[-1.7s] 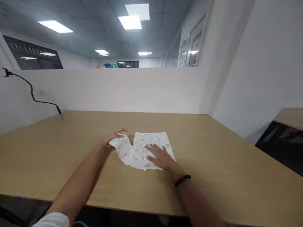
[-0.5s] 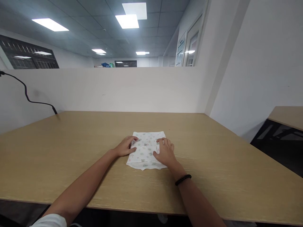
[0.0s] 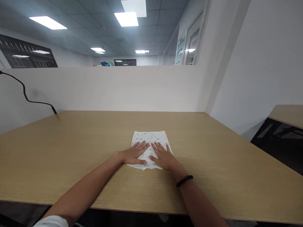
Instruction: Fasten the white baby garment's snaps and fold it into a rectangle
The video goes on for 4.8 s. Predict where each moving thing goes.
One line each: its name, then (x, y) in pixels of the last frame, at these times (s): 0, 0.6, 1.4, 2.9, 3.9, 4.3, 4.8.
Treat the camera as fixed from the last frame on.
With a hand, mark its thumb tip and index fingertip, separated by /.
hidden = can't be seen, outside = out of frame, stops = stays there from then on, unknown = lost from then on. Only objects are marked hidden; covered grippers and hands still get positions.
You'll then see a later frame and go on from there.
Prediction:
white patterned baby garment: (150, 149) (153, 155) (161, 168) (161, 161) (152, 152) stops
left hand: (146, 164)/(151, 147) (129, 178)/(137, 167) (129, 189)/(146, 174) (146, 162)/(145, 161) (138, 148)/(140, 143) (137, 143)/(136, 140) (144, 150)/(144, 142)
right hand: (150, 156)/(151, 144) (168, 201)/(164, 172) (188, 199)/(177, 192) (180, 179)/(168, 165) unknown

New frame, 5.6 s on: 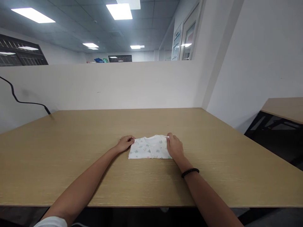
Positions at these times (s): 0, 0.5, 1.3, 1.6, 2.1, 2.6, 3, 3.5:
left hand: (135, 142)/(136, 142) (149, 151)/(150, 142) (135, 142)/(130, 148) (136, 157)/(129, 158) (133, 159)/(129, 157) (133, 159)/(128, 158) (137, 144)/(129, 148) (152, 159)/(155, 145)
right hand: (169, 140)/(168, 139) (152, 147)/(151, 137) (175, 140)/(178, 146) (172, 152)/(181, 154) (174, 155)/(181, 155) (175, 157)/(184, 156) (171, 145)/(180, 152) (153, 151)/(152, 141)

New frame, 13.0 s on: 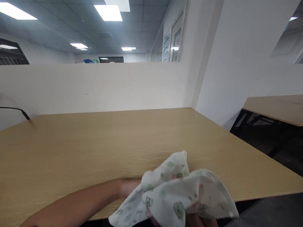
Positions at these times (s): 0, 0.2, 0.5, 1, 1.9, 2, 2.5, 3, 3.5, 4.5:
white patterned baby garment: (173, 195) (170, 201) (161, 179) (153, 165) (150, 137) (151, 138) (144, 163) (141, 155) (139, 157) (140, 160)
left hand: (157, 186)/(170, 190) (152, 199)/(166, 178) (139, 151)/(142, 141) (132, 150)/(132, 149) (118, 115)/(119, 121) (111, 114)/(112, 119) (125, 138)/(120, 139) (111, 145)/(107, 143) (134, 145)/(135, 138) (136, 142)/(135, 143)

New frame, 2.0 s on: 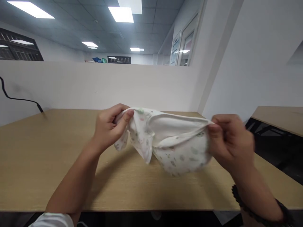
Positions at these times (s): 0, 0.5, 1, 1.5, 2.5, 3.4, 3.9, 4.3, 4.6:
white patterned baby garment: (168, 140) (150, 163) (146, 156) (145, 157) (146, 160) stops
left hand: (131, 115)/(130, 120) (133, 138)/(128, 138) (118, 143)/(114, 141) (141, 145)/(142, 138) (143, 142)/(142, 143) (145, 146)/(144, 146) stops
right hand: (210, 126)/(209, 131) (167, 128)/(169, 132) (171, 144)/(171, 139) (149, 156)/(155, 156) (151, 146)/(151, 146) (148, 146)/(147, 146) (151, 145)/(149, 144) (149, 148)/(146, 147) (147, 147)/(146, 147)

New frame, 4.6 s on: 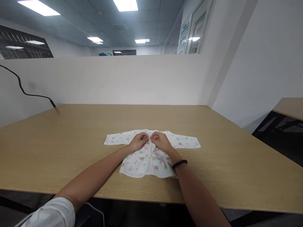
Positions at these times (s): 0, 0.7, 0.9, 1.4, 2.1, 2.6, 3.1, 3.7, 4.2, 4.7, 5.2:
left hand: (150, 139)/(149, 139) (152, 139)/(149, 139) (151, 139)/(149, 139) (149, 141)/(148, 139) (148, 141)/(149, 141) (146, 142)/(150, 141) (148, 146)/(148, 147) (151, 145)/(147, 148) stops
right hand: (152, 140)/(151, 140) (152, 142)/(151, 141) (151, 142)/(151, 141) (152, 142)/(151, 141) (153, 140)/(151, 141) (150, 144)/(154, 145) (153, 146)/(153, 145) (153, 147)/(152, 147) (153, 147)/(152, 147) (152, 148)/(151, 147) (152, 146)/(153, 148)

